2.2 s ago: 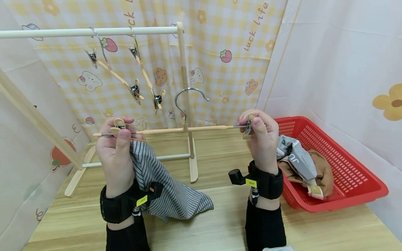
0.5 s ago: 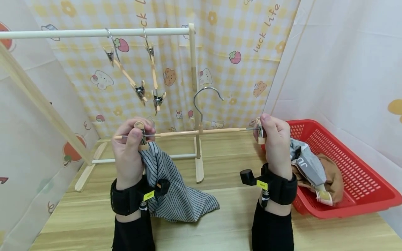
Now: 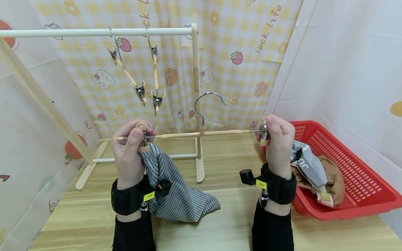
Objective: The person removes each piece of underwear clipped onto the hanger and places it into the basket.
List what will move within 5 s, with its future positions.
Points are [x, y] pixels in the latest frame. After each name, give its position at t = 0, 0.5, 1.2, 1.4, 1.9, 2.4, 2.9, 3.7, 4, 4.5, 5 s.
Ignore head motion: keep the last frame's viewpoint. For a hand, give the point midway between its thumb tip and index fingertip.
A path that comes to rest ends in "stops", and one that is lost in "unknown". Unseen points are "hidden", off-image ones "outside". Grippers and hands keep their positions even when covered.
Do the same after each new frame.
wooden clip hanger: [202, 133] [203, 133] [205, 135] [205, 135] [206, 136] [205, 134] [202, 130] [201, 132] [202, 133] [199, 132] [193, 129]
gray striped underwear: [176, 190] [176, 192] [176, 194] [176, 195] [177, 202] [183, 198] stops
left hand: [144, 130] [143, 133] [145, 135] [147, 136] [146, 138] [146, 134] [144, 132] [153, 137] [160, 141] [156, 140] [148, 134]
right hand: [265, 126] [264, 126] [266, 127] [266, 127] [266, 127] [264, 127] [250, 117] [244, 117] [245, 117] [244, 120] [245, 115]

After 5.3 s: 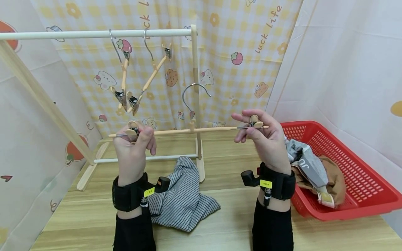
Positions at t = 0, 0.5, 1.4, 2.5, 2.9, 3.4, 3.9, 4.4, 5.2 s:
wooden clip hanger: [192, 130] [189, 129] [183, 127] [182, 129] stops
gray striped underwear: [182, 199] [182, 199] [182, 199] [181, 200] [185, 199] [202, 186] [224, 153] [299, 129] [350, 157]
left hand: [147, 134] [144, 131] [133, 130] stops
right hand: [243, 119] [251, 112] [192, 137] [162, 177] [177, 164] [212, 134] [259, 112] [327, 121] [339, 128]

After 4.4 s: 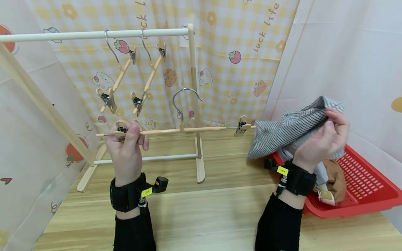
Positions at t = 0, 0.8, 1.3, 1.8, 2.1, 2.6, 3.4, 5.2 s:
wooden clip hanger: [182, 130] [181, 131] [181, 132] [179, 132] [179, 133] [175, 134] [176, 133] outside
gray striped underwear: [298, 128] [350, 154] [326, 161] [329, 163] [329, 163] [323, 163] [339, 175] [339, 175]
left hand: [133, 130] [131, 131] [132, 131] [128, 132] [127, 132] [121, 133] [124, 132] outside
right hand: [326, 118] [338, 125] [309, 121] [298, 116] [279, 131] [278, 142] [320, 118] [256, 118]

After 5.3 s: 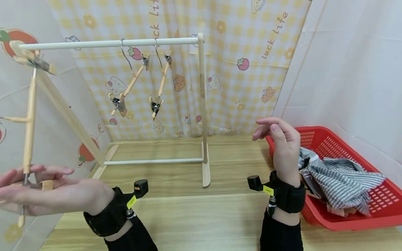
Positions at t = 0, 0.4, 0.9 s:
wooden clip hanger: [30, 120] [94, 109] hidden
left hand: [10, 183] [64, 133] unknown

